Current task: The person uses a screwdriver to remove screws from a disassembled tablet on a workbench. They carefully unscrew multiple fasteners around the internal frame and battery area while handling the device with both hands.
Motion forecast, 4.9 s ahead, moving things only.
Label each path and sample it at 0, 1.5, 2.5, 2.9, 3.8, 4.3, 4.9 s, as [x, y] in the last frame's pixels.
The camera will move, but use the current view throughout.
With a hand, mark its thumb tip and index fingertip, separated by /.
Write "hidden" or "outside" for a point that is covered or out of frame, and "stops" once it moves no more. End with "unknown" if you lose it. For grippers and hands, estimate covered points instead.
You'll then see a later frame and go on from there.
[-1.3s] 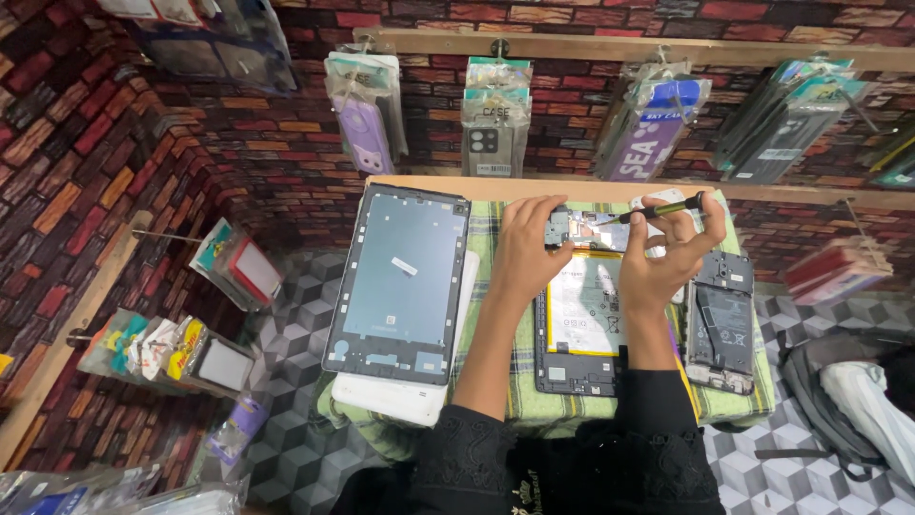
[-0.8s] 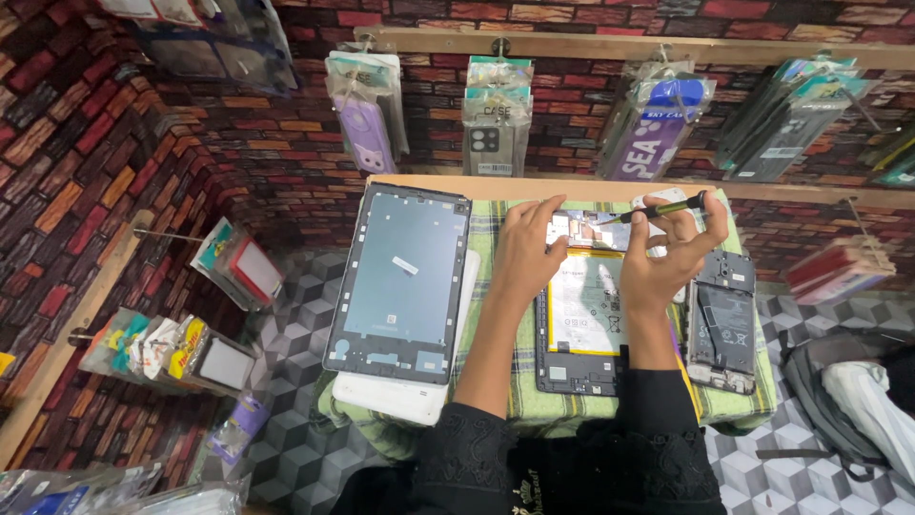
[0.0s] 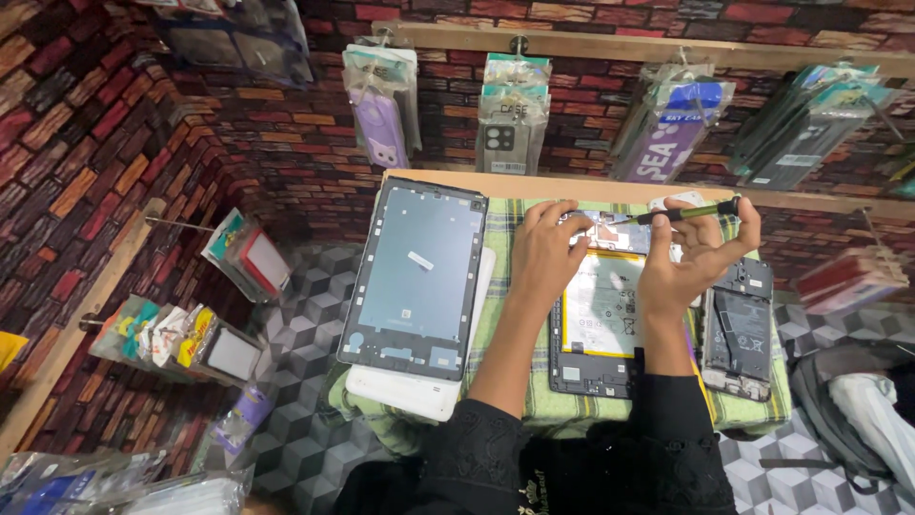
black and green precision screwdriver: [678, 215] [526, 298] [707, 214] [691, 222] [696, 227] [698, 231] [689, 233]
left hand: [586, 240]/[589, 226] [603, 241]/[608, 231] [598, 229]/[597, 219] [613, 235]/[614, 217] [615, 238]/[619, 227] [613, 237]/[616, 228] [611, 236]/[610, 229]
right hand: [662, 217]/[736, 205] [502, 328]/[530, 292] [678, 222]/[782, 209] [687, 224]/[782, 219] [675, 236]/[763, 228] [680, 238]/[768, 233] [670, 236]/[751, 235]

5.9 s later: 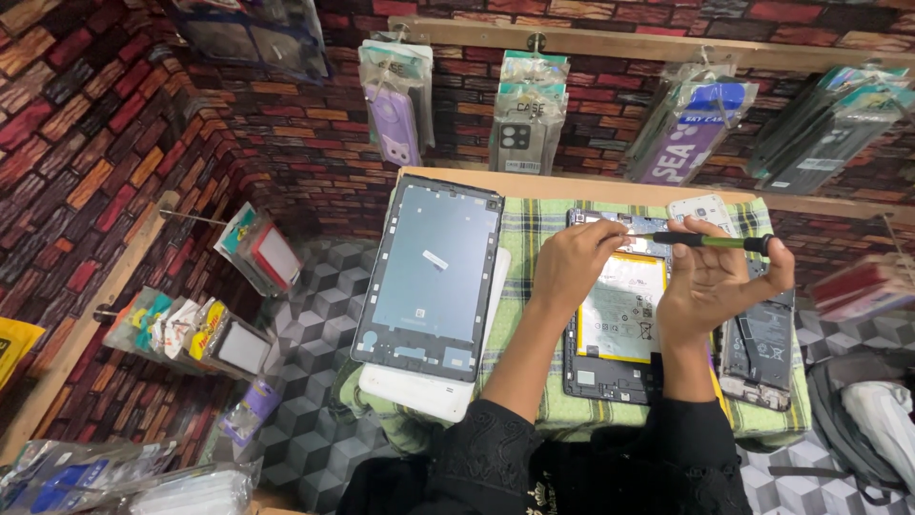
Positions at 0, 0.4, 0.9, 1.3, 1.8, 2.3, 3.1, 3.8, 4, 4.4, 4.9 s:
black and green precision screwdriver: [701, 240] [697, 240] [690, 233] [687, 232] [679, 232] [679, 232] [676, 229] [685, 227] [687, 226] [689, 226] [673, 224]
left hand: [624, 237]/[620, 231] [628, 241]/[624, 227] [601, 232]/[599, 221] [601, 247]/[621, 248] [598, 248]/[618, 248] [599, 249]/[616, 249] stops
right hand: [680, 239]/[758, 246] [677, 242]/[748, 248] [673, 241]/[737, 228] [671, 240]/[734, 220] [665, 240]/[720, 217] [665, 240]/[721, 217] [668, 239]/[721, 208] [673, 237]/[737, 210] [675, 236]/[741, 209] [673, 234]/[745, 208] [658, 235]/[709, 212]

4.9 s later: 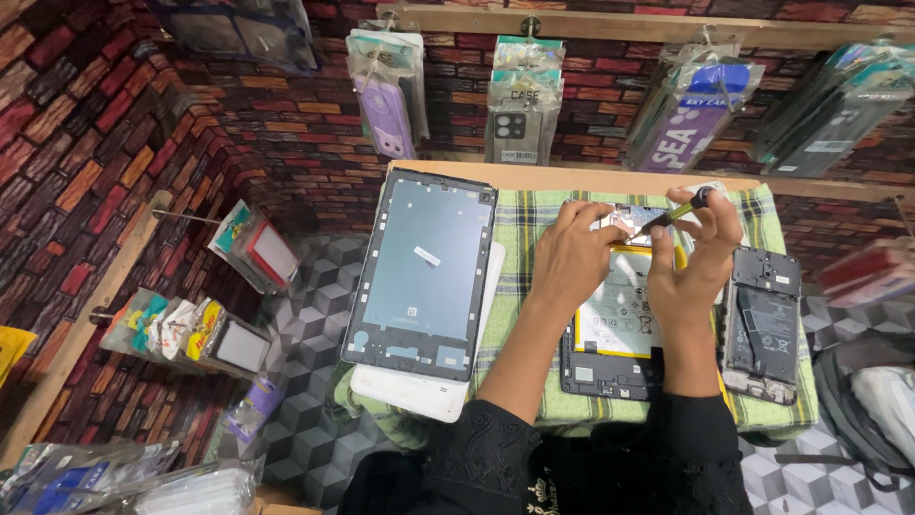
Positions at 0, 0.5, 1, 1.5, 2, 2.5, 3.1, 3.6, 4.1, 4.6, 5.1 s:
black and green precision screwdriver: [675, 213] [674, 216] [680, 222] [680, 219] [688, 224] [687, 216] [682, 225] [685, 232] [680, 232] stops
left hand: [603, 244]/[623, 235] [595, 222]/[596, 214] [595, 223]/[597, 215] [593, 222]/[596, 214] [593, 221]/[597, 214] [588, 226]/[596, 212] stops
right hand: [659, 225]/[711, 200] [662, 223]/[710, 200] [656, 218]/[727, 201] [669, 223]/[721, 205] [658, 217]/[731, 204] [665, 220]/[727, 203] [662, 226]/[720, 214] [660, 225]/[729, 216] [665, 229]/[727, 218] [656, 235]/[719, 221] [651, 235]/[715, 213]

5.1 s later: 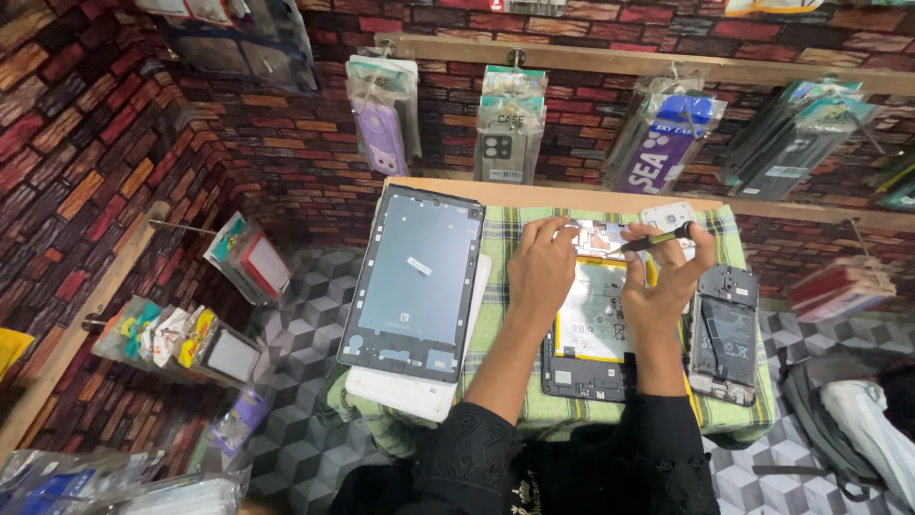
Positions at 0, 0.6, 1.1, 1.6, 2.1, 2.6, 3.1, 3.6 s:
black and green precision screwdriver: [652, 240] [660, 244] [662, 245] [663, 245] [672, 244] [667, 240] [647, 222] [644, 227]
left hand: [570, 244]/[574, 233] [571, 246]/[575, 233] [500, 332]/[508, 308] [445, 335]/[445, 333] [593, 296]/[590, 279] [565, 231]/[553, 211] [568, 228]/[556, 207] [572, 227]/[562, 208]
right hand: [629, 249]/[685, 228] [646, 246]/[700, 228] [651, 245]/[706, 230] [651, 244]/[704, 229] [656, 247]/[720, 240] [653, 239]/[727, 233] [633, 226]/[713, 219] [631, 228]/[707, 225]

